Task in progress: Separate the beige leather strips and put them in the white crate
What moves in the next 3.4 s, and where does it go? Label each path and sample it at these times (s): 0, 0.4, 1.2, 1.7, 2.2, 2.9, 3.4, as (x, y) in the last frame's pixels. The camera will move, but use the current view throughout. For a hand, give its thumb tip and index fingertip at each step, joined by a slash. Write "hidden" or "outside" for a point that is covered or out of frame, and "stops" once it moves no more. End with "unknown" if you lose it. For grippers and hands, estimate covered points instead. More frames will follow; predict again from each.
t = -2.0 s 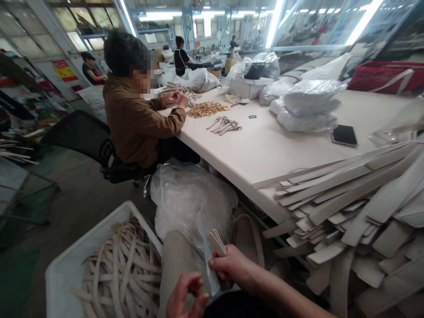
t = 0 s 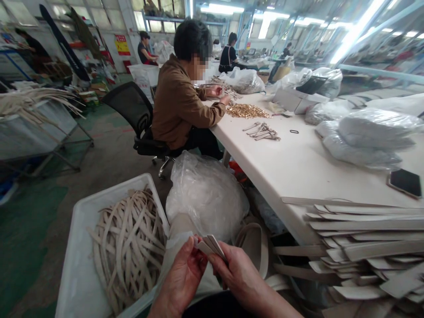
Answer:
bunch of beige leather strips: (213, 247) (211, 247) (222, 253) (208, 248) (213, 247) (234, 263) (229, 270)
clear plastic sleeve: (185, 242) (183, 242) (138, 246) (123, 243) (158, 247) (173, 251) (180, 251)
beige leather strip: hidden hidden (186, 257) (173, 247) (190, 252) (202, 263) (197, 259)
left hand: (194, 238)/(193, 238) (198, 241)/(198, 239) (171, 250)/(170, 249) (177, 247)/(180, 248) (178, 246)/(180, 245) (183, 255)/(187, 251) (204, 258)/(199, 266)
right hand: (207, 253)/(213, 267) (207, 252)/(211, 262) (205, 257)/(214, 270) (198, 252)/(210, 265) (200, 253)/(212, 267) (220, 265)/(230, 280) (225, 273)/(230, 283)

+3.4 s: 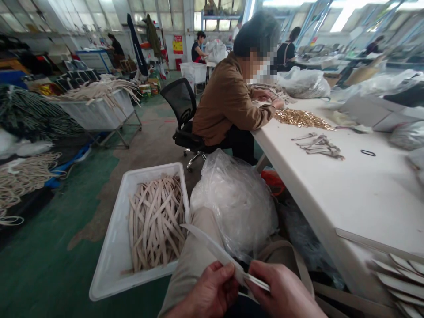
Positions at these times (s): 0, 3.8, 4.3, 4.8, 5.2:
bunch of beige leather strips: (257, 283) (317, 291) (296, 280) (282, 272) (274, 268)
right hand: (252, 284)/(256, 296) (316, 315)/(284, 300) unknown

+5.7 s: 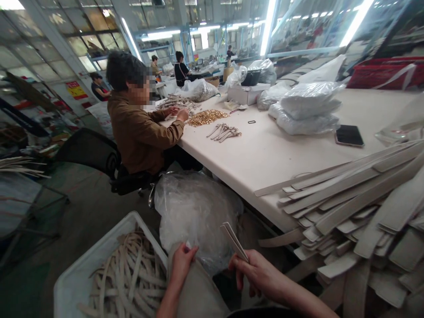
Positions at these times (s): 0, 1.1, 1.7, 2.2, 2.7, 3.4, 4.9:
bunch of beige leather strips: (236, 243) (212, 268) (193, 300) (196, 297) (199, 300) (200, 297) (220, 293)
clear plastic sleeve: (190, 246) (119, 301) (159, 287) (165, 279) (167, 279) (169, 284) (158, 297)
left hand: (197, 244)/(193, 252) outside (162, 289)/(159, 288) (170, 283)/(167, 283) (171, 285)/(169, 282) (179, 286)/(174, 286) (185, 302)/(188, 295)
right hand: (231, 262)/(231, 273) (215, 278)/(220, 300) (200, 315)/outside (204, 311)/outside (209, 317)/outside (209, 306)/outside (217, 309)/outside

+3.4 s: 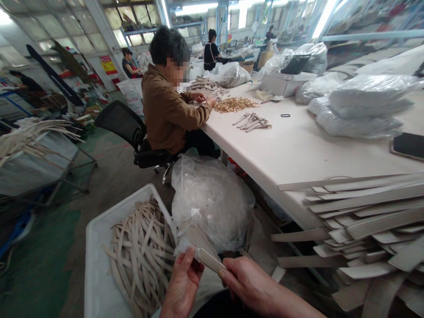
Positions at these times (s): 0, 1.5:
bunch of beige leather strips: (212, 262) (233, 264)
clear plastic sleeve: (185, 246) (178, 252)
left hand: (194, 249)/(189, 249) (202, 261)/(202, 258)
right hand: (220, 271)/(229, 289) (229, 274)/(238, 292)

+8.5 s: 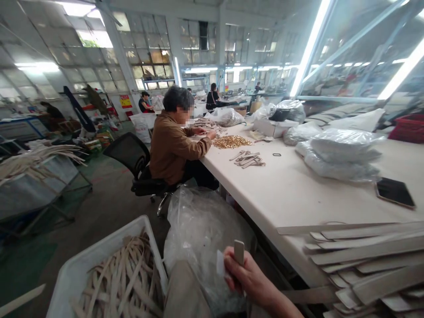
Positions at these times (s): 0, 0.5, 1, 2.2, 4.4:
bunch of beige leather strips: (238, 254) (239, 250) (240, 245) (218, 307) (221, 260)
clear plastic sleeve: (221, 263) hidden hidden outside outside
beige leather strip: hidden hidden (143, 281) (193, 315) (186, 308)

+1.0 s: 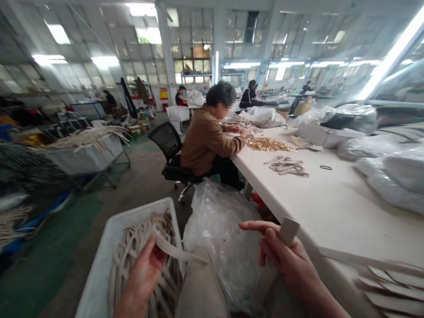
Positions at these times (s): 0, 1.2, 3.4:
bunch of beige leather strips: (282, 247) (238, 299) (257, 256)
clear plastic sleeve: hidden outside (221, 302)
beige leather strip: (174, 251) (214, 297) (214, 286)
left hand: (155, 239)/(155, 232) (210, 289)/(213, 304) (209, 309)/(216, 273)
right hand: (261, 230)/(240, 232) (230, 300)/outside (242, 255)/(232, 267)

